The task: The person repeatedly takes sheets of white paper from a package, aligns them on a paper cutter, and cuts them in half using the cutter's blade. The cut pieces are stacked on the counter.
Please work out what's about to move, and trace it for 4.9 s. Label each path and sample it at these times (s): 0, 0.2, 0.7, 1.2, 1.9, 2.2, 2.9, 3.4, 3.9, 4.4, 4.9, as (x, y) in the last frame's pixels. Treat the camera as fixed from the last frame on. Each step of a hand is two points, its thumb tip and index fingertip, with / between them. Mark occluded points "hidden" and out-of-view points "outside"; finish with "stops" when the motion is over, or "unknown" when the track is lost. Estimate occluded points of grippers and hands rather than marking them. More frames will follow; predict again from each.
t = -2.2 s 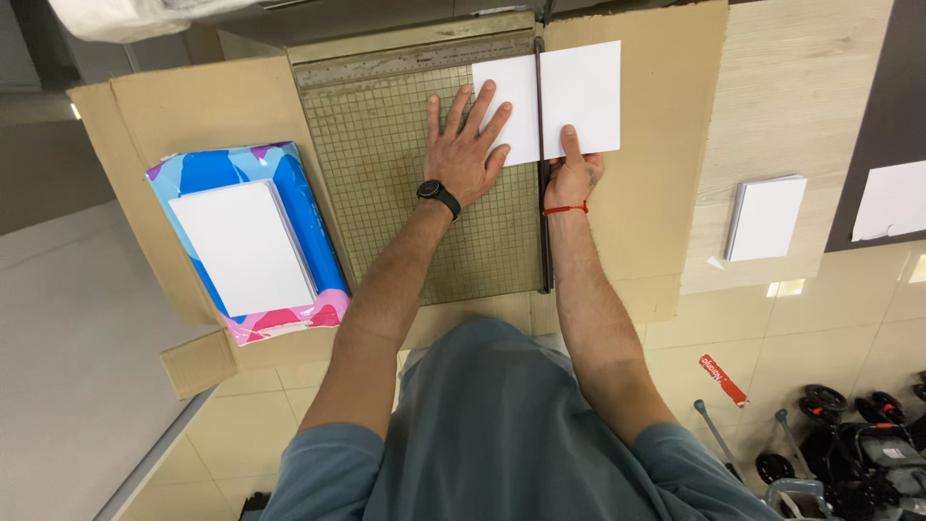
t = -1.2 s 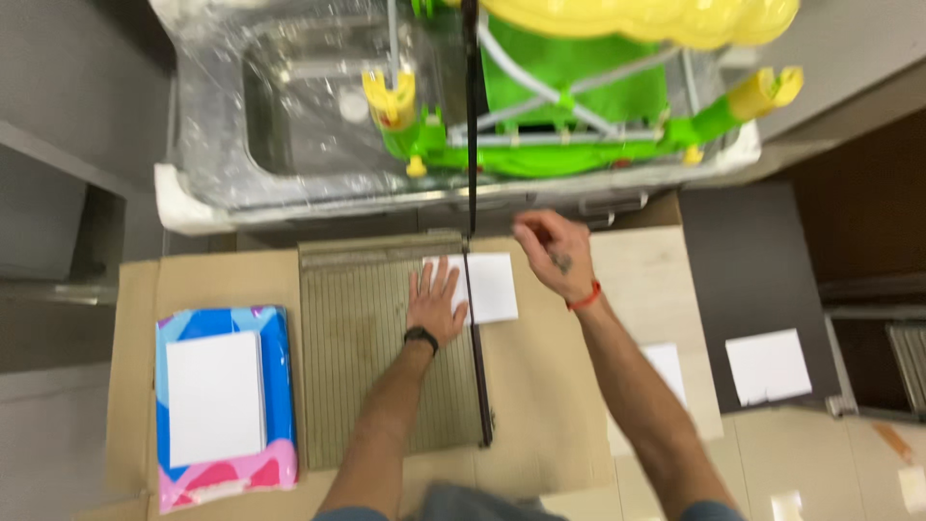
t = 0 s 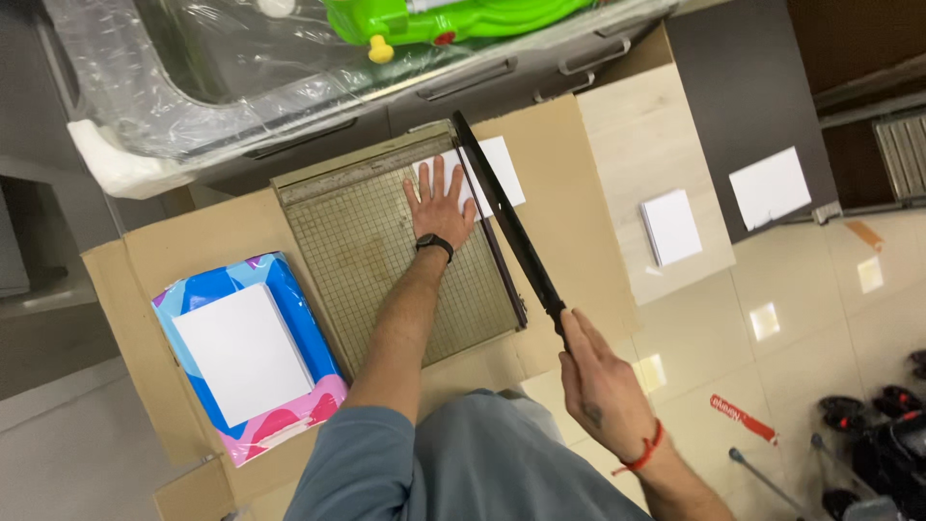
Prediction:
black paper cutter blade arm: (514, 232) (508, 228) (506, 222) (502, 221) (495, 224) (521, 242) outside outside (449, 79) stops
white paper sheets: (469, 181) (470, 181) (472, 175) (470, 174) (477, 177) (479, 177) (465, 173) (466, 174) (478, 187) (495, 177) (495, 177)
left hand: (472, 199)/(457, 165) (474, 198)/(460, 164) (474, 197)/(462, 162) (473, 197)/(458, 162) (473, 203)/(459, 168) (473, 200)/(462, 163) (468, 187)/(452, 151) (450, 200)/(434, 160) (466, 215)/(456, 173) (454, 214)/(442, 171) (492, 294)/(474, 269)
right hand: (563, 356)/(561, 313) (554, 362)/(553, 316) (547, 354)/(550, 316) (542, 357)/(549, 321) (531, 348)/(536, 320) (574, 372)/(571, 340) outside outside (495, 208)/(499, 207) (526, 204)/(536, 211) (570, 320)/(573, 319)

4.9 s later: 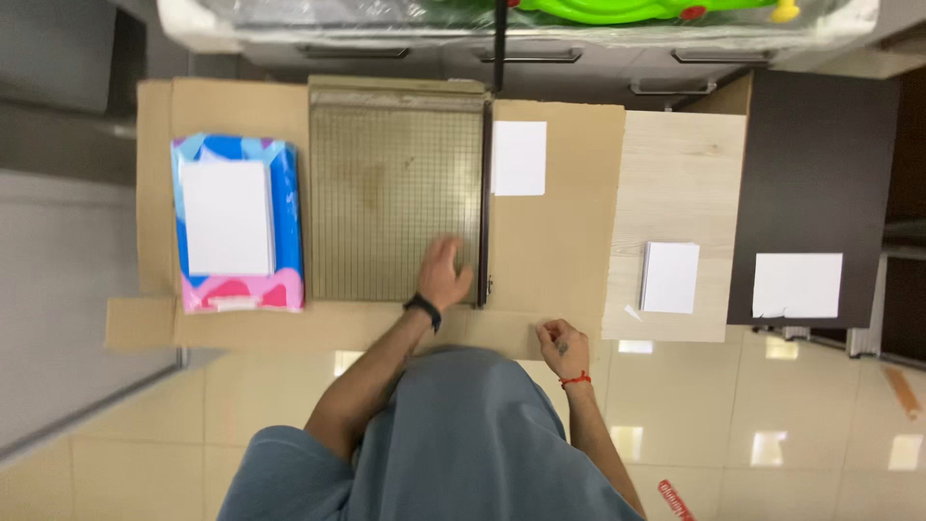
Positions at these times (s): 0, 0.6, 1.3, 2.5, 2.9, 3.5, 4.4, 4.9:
left hand: (471, 266)/(465, 236) (420, 345)/(419, 322) (338, 349)/(339, 334) (247, 302)/(244, 291) (228, 272)/(206, 257) (212, 263)/(206, 259) (207, 255)/(212, 251) (205, 255)/(210, 255)
right hand: (538, 326)/(542, 327) (396, 269)/(401, 267) (259, 270)/(252, 243) (241, 261)/(249, 241) (242, 262)/(248, 240) (234, 254)/(246, 239) (230, 259)/(246, 233) (222, 248)/(242, 238)

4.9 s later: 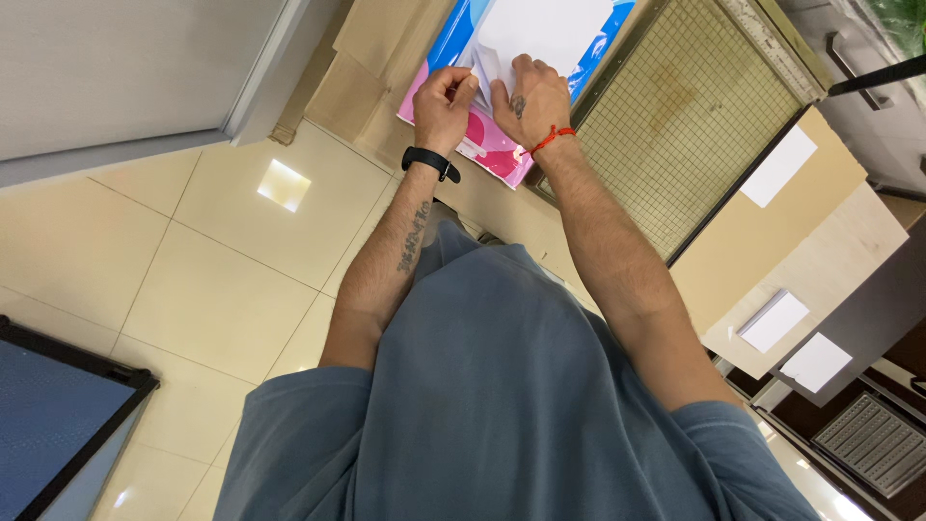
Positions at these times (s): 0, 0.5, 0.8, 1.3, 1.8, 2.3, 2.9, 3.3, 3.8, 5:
white paper sheets: (541, 32) (535, 31) (539, 28) (542, 27) (544, 26) (549, 20) (651, 174) (708, 223) (688, 210) (769, 179)
left hand: (474, 77)/(475, 79) (473, 81)/(460, 56) (468, 87)/(463, 64) (469, 90)/(462, 61) (472, 84)/(468, 57) (471, 77)/(477, 38) (588, 139)/(602, 104) (656, 175)/(671, 175) (630, 176)/(629, 171) (709, 169)/(738, 145)
right hand: (493, 80)/(515, 81) (492, 77)/(516, 68) (484, 89)/(517, 73) (481, 100)/(517, 73) (487, 94)/(519, 73) (501, 89)/(510, 70) (677, 201)/(684, 194) (708, 243)/(718, 235) (683, 228)/(687, 223) (748, 209)/(747, 217)

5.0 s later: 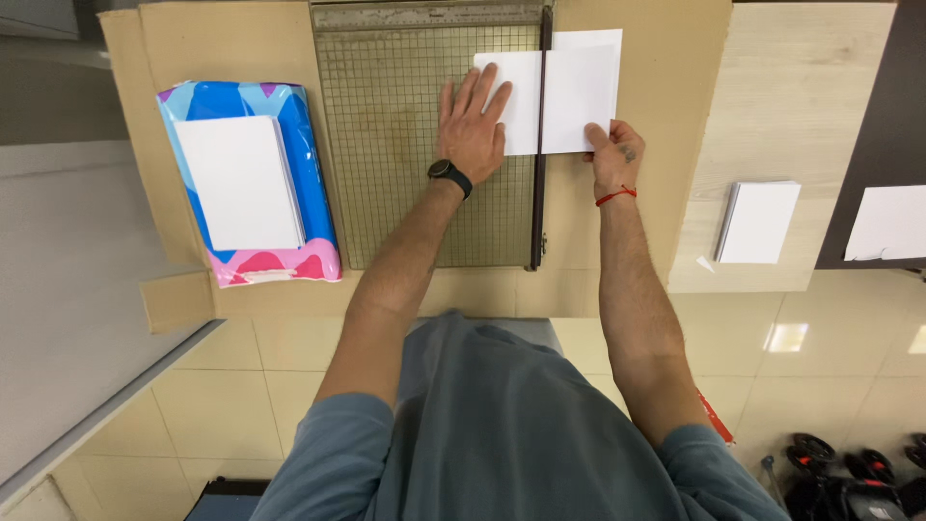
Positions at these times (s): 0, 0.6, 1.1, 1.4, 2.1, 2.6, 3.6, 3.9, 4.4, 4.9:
white paper sheets: (544, 101) (548, 76) (547, 74) (546, 74) (545, 77) (548, 75) (552, 88) (551, 86) (546, 74) (542, 74)
left hand: (499, 125)/(506, 83) (507, 104)/(513, 57) (512, 99)/(514, 50) (517, 100)/(514, 49) (517, 97)/(515, 49) (524, 100)/(518, 49) (532, 108)/(526, 56) (536, 104)/(524, 52) (532, 92)/(518, 34) (529, 95)/(517, 38)
right hand: (589, 124)/(593, 132) (577, 110)/(580, 117) (575, 104)/(573, 114) (576, 103)/(571, 114) (571, 104)/(569, 113) (574, 105)/(570, 113) (567, 125)/(564, 134) (590, 164)/(590, 165) outside outside

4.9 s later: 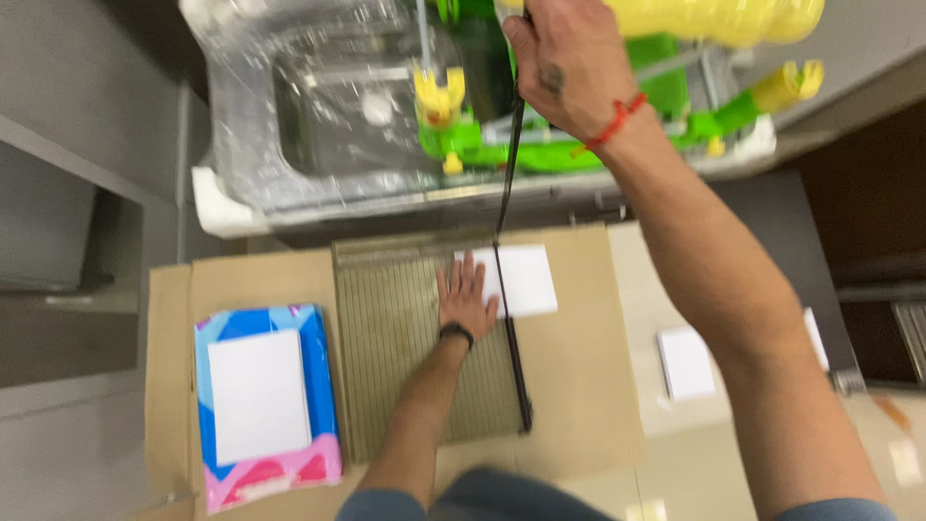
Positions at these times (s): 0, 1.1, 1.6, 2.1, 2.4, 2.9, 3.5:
black paper cutter blade arm: (517, 116) (520, 331) (516, 332) (595, 253) (538, 97) (519, 158) (506, 202)
left hand: (498, 297)/(481, 262) (502, 301)/(497, 272) (498, 303)/(493, 272) (499, 296)/(492, 264) (494, 290)/(478, 258) (481, 304)/(472, 266) (491, 328)/(483, 281)
right hand: (516, 27)/(521, 18) (540, 470)/(547, 433) (540, 477)/(546, 434) (619, 258)/(658, 242) outside unknown

